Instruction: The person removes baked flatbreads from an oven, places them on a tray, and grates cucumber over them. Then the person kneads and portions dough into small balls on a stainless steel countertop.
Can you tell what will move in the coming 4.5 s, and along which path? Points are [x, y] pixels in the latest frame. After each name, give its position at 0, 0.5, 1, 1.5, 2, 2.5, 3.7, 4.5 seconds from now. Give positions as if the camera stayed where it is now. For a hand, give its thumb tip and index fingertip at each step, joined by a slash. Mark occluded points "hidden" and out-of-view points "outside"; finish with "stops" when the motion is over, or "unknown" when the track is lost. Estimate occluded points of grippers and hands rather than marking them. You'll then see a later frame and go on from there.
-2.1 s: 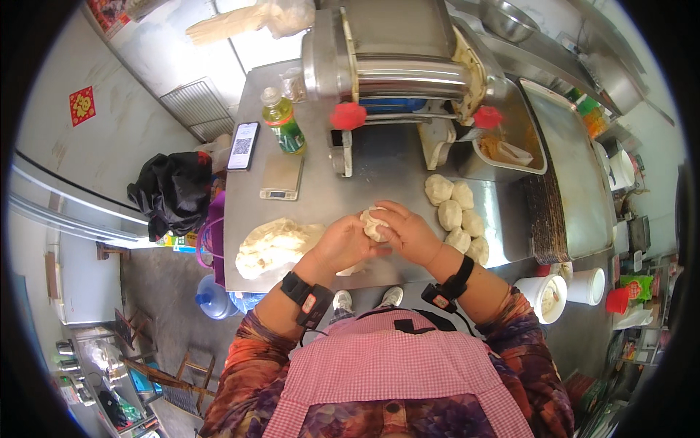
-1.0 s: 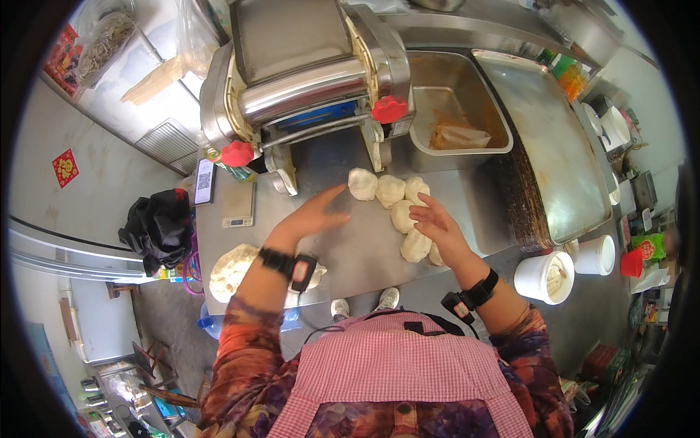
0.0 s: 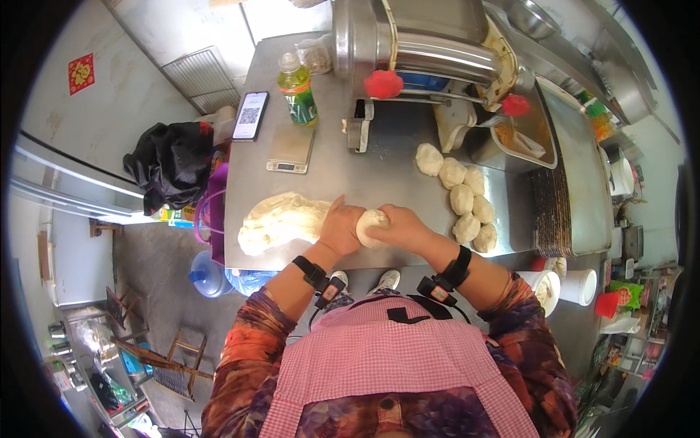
large dough mass: [284, 222] [293, 220] [283, 211] [283, 211] [261, 211] [282, 218] stops
dough ball: [372, 228] [379, 247] [421, 209] [305, 147] [282, 147] [282, 147] [370, 204] [431, 221]
left hand: [373, 235]/[366, 216] [367, 238]/[365, 227] [373, 223]/[369, 199] [301, 144]/[298, 135] [375, 233]/[376, 211] [324, 170]/[308, 143] [373, 196]/[380, 188] [272, 145]/[267, 141]
right hand: [368, 239]/[372, 211] [373, 256]/[367, 240] [414, 227]/[396, 195] [375, 212]/[378, 183] [372, 222]/[376, 216] [399, 201]/[400, 201] [375, 221]/[374, 174] [436, 221]/[430, 204]

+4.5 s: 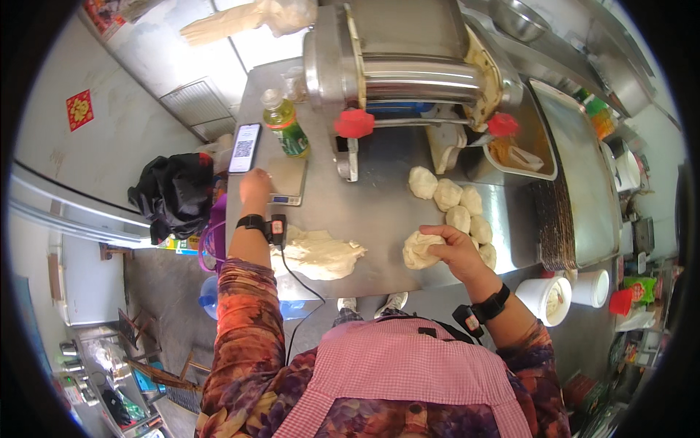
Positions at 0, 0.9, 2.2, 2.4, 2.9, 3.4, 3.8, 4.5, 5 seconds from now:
large dough mass: [315, 254] [315, 254] [260, 257] [260, 256] [257, 255] [257, 255] [261, 253] [283, 259] [283, 259]
dough ball: [422, 250] [431, 215] stops
dough ball: hidden hidden [339, 253] [339, 250] [353, 217] [284, 173] [275, 177] [282, 176] [310, 223]
left hand: [268, 175]/[264, 172] [329, 245]/[327, 240] [346, 256]/[343, 244] [344, 253]/[341, 240] [348, 240]/[345, 227] [288, 172]/[276, 157] [344, 259]/[342, 231] [282, 173]/[265, 158] [305, 222]/[306, 207]
right hand: [430, 248]/[423, 230] [440, 227]/[434, 207] [342, 258]/[331, 226] [342, 261]/[333, 235] [352, 232]/[341, 207] [356, 239]/[362, 210] [340, 251]/[341, 244] [374, 235]/[369, 233] [336, 258]/[336, 245]

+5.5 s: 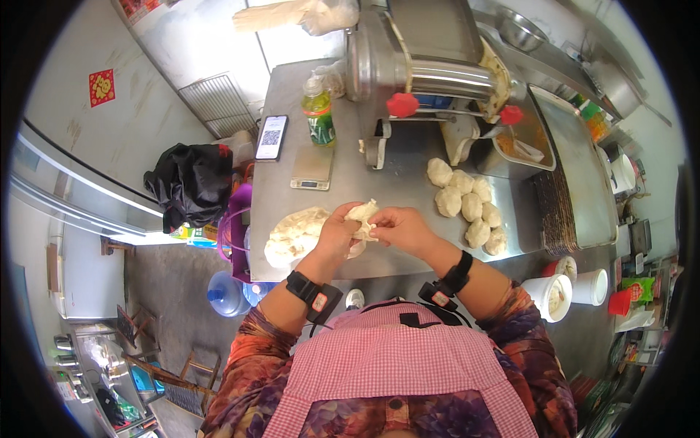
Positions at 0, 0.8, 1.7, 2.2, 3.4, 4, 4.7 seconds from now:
large dough mass: [297, 234] [297, 234] [297, 234] [297, 233] [296, 229] [327, 235] [298, 235]
dough ball: [362, 219] [431, 246] [459, 231] stops
dough piece: hidden hidden hidden [352, 237] [386, 200] [314, 157] [303, 163]
left hand: [358, 225]/[360, 205] [434, 236]/[440, 233] [354, 257]/[345, 206] [357, 248]/[350, 226] [362, 237]/[359, 218] [312, 165]/[302, 149] [355, 243]/[360, 228]
right hand: [372, 233]/[373, 221] [431, 247]/[424, 226] [479, 223]/[480, 205] [357, 235]/[358, 221] [379, 226]/[364, 200] [370, 233]/[370, 207] [352, 235]/[354, 234]

